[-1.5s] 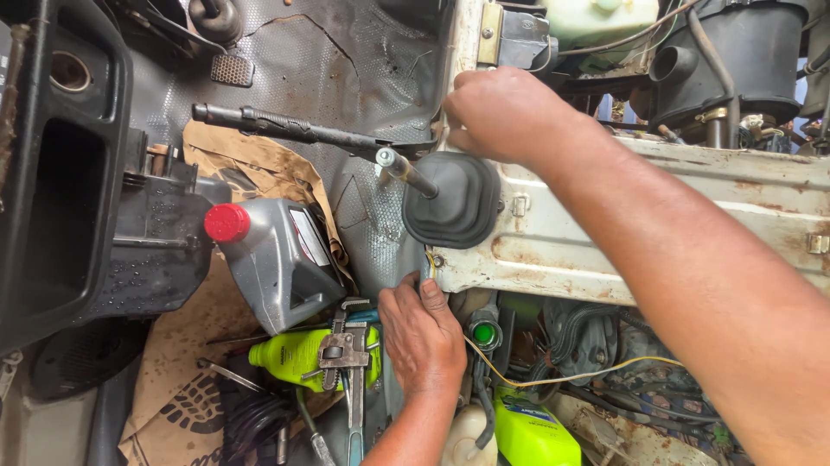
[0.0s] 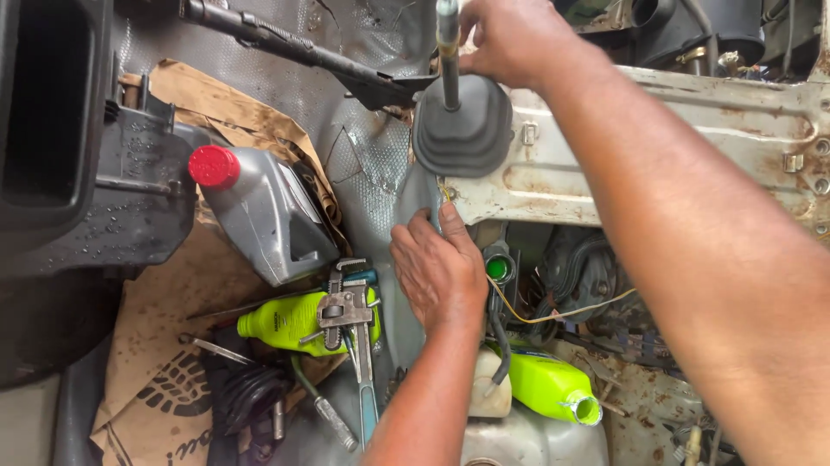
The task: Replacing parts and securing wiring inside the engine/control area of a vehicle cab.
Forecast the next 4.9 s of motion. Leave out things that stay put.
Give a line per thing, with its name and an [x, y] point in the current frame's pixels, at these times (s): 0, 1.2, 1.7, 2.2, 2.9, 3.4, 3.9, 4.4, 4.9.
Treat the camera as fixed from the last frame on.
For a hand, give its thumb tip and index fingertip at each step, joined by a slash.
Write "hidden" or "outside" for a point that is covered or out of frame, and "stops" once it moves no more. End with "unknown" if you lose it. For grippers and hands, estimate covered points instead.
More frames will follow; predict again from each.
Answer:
left hand: [450, 204]/[425, 215] outside [779, 275]/[782, 283] [764, 261]/[756, 248] outside [822, 97]/outside [829, 104]/outside outside outside
right hand: [453, 63]/[472, 40] outside outside outside stops

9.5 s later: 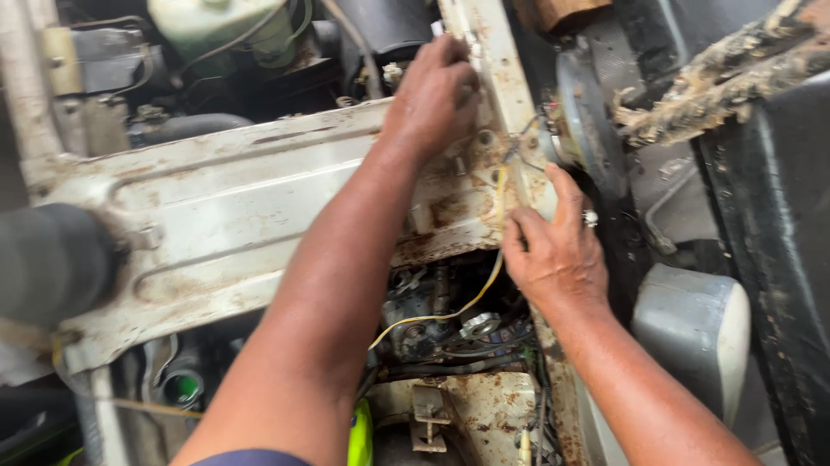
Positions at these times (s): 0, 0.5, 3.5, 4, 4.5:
left hand: [470, 99]/[476, 91] [445, 94]/[437, 79] outside outside outside
right hand: [508, 224]/[520, 215] [485, 225]/[494, 213] [375, 208]/[395, 238] unknown

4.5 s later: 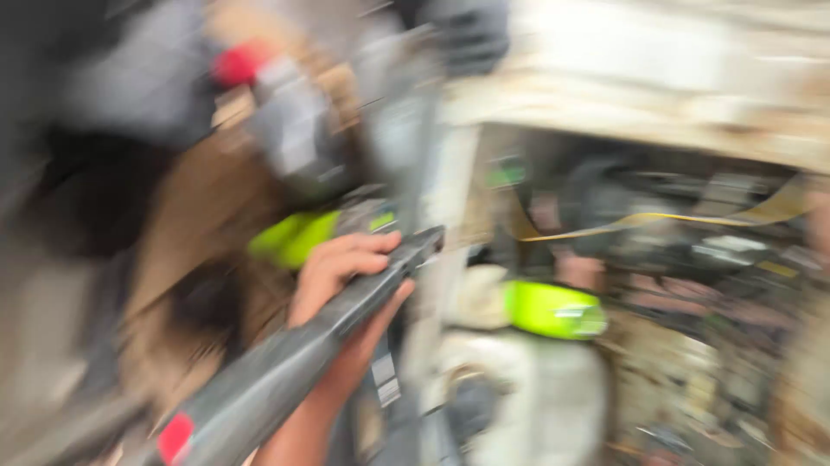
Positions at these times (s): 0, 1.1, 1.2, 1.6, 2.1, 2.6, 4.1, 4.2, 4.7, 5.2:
black seat belt buckle stalk with red button: [279, 369] [782, 71] [766, 77] [729, 83] [723, 82] [741, 63] [752, 92] [750, 96] stops
left hand: [404, 286]/[373, 265] outside/[826, 92] outside/[824, 94] [810, 116]/[813, 88] [804, 115]/[811, 84] [820, 104]/[802, 83] outside outside outside/[823, 88] outside
right hand: [758, 216]/[788, 206] [827, 154]/outside [828, 147]/outside [820, 147]/outside [809, 143]/[828, 131] [805, 148]/outside [813, 139]/outside [811, 138]/outside [806, 144]/outside [805, 141]/outside

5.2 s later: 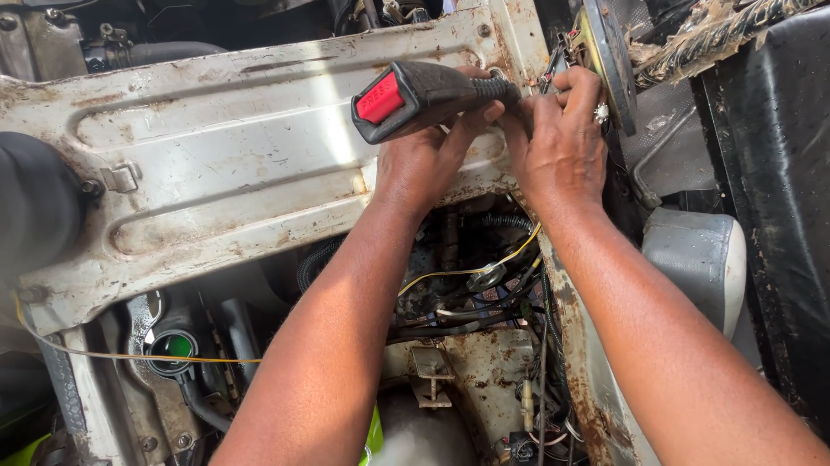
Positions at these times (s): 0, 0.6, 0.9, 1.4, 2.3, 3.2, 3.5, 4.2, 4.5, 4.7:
black seat belt buckle stalk with red button: [423, 98] [417, 83] [419, 86] [417, 88] [417, 84] stops

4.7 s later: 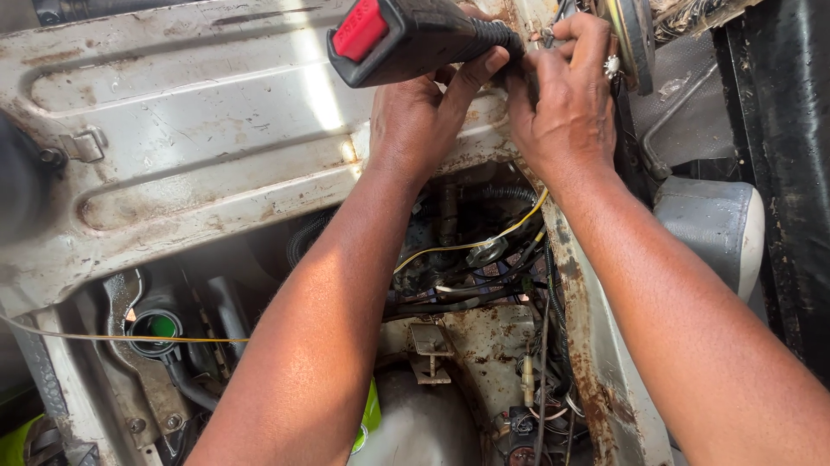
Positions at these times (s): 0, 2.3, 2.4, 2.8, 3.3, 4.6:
black seat belt buckle stalk with red button: [410, 34] hidden hidden [471, 127] [470, 169] [532, 191]
black seat belt buckle stalk with red button: hidden outside outside outside outside [534, 13]
left hand: [503, 59]/[488, 29] outside outside outside outside [625, 75]/[616, 66]

